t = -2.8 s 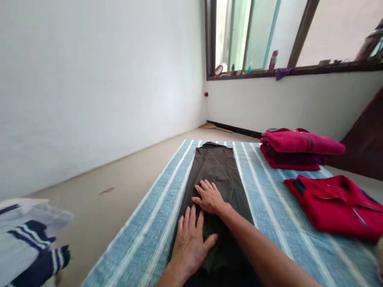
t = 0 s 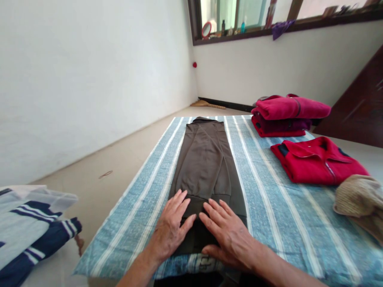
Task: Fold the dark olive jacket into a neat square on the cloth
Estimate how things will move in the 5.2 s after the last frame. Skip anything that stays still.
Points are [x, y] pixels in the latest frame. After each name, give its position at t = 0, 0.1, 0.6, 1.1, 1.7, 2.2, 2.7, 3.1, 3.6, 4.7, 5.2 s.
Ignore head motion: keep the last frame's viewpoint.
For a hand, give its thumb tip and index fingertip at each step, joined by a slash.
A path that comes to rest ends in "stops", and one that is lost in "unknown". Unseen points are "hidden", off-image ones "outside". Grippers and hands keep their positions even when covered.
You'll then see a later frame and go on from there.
left hand: [191, 214]/[191, 201] [191, 217]/[192, 204] [191, 217]/[193, 206] [187, 226]/[193, 214] [179, 247]/[192, 223] [180, 244]/[191, 223] [180, 242]/[194, 222] [176, 240]/[195, 221] [174, 243]/[194, 221] [173, 247]/[191, 225] [180, 256]/[191, 229]
right hand: [204, 253]/[199, 216] [204, 257]/[198, 220] [207, 259]/[194, 225] [212, 265]/[192, 229] [216, 259]/[196, 230] [214, 249]/[201, 225] [217, 247]/[205, 224] [223, 252]/[207, 226] [232, 247]/[214, 226] [239, 237]/[223, 227] [247, 245]/[227, 239]

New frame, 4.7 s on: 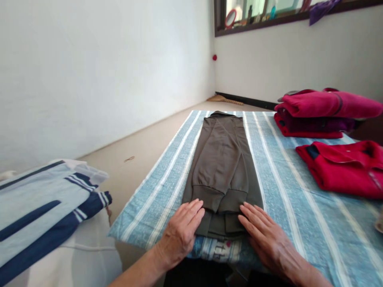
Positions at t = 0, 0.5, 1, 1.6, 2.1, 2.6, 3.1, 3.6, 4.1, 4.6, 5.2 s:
left hand: [189, 228]/[206, 212] [195, 238]/[206, 216] [192, 237]/[204, 217] [183, 198]/[201, 185] unknown
right hand: [254, 232]/[237, 220] [262, 242]/[243, 231] [257, 241]/[242, 220] [257, 197]/[244, 187] unknown

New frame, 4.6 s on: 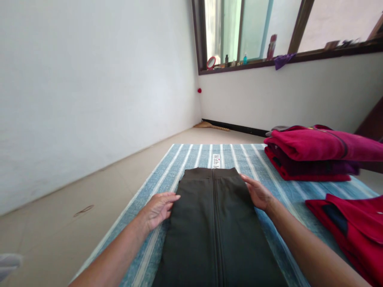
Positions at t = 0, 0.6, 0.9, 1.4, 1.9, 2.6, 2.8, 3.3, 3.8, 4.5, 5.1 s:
dark olive zip jacket: [215, 219] [216, 226] [216, 226] [215, 225] [217, 234] [222, 279] [222, 279] outside outside [224, 286] outside
left hand: [183, 199]/[179, 195] [184, 235]/[184, 229] [184, 236]/[184, 227] [187, 241]/[186, 228] unknown
right hand: [240, 177]/[235, 175] [253, 214]/[250, 215] [252, 226]/[248, 229] [249, 227]/[246, 223] [266, 264]/[259, 252] outside outside outside outside outside outside

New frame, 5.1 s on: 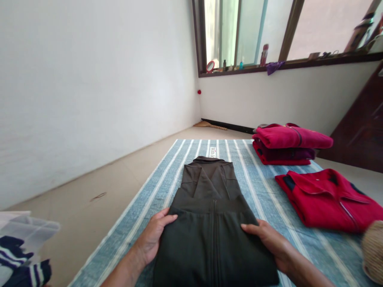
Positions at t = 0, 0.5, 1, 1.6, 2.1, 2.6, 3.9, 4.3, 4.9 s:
dark olive zip jacket: [212, 217] [213, 217] [213, 216] [214, 214] [213, 207] [215, 206] [214, 217] stops
left hand: [181, 217]/[181, 206] [182, 218]/[184, 211] [184, 215]/[183, 215] [205, 224]/[204, 207] unknown
right hand: [241, 226]/[244, 227] [243, 225]/[243, 221] [243, 222]/[244, 219] [241, 219]/[237, 212] [211, 246]/[204, 239] [226, 244]/[216, 231] [261, 253]/[260, 231] [261, 255]/[261, 235] [245, 203]/[249, 213]

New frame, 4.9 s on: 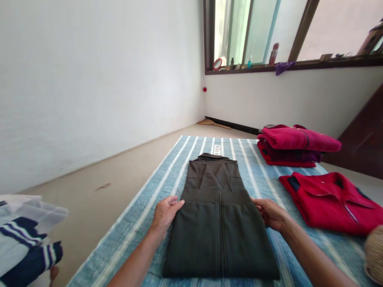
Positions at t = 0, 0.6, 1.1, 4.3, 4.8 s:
dark olive zip jacket: [217, 213] [218, 213] [217, 213] hidden [224, 261]
left hand: [184, 200]/[181, 198] [192, 198]/[191, 197] [196, 201]/[197, 199] unknown

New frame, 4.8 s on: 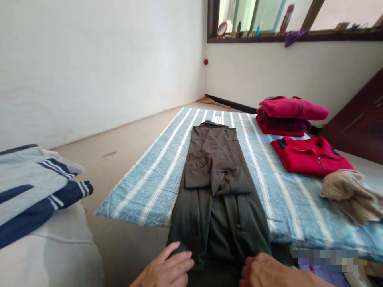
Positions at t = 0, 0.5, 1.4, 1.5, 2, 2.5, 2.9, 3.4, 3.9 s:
right hand: outside [225, 167]/[230, 161] [239, 272]/[243, 278] [235, 273]/[237, 276] [213, 174]/[213, 170] [214, 179]/[214, 177] [257, 245]/[249, 256] [279, 257]/[255, 242] [260, 257]/[241, 248]

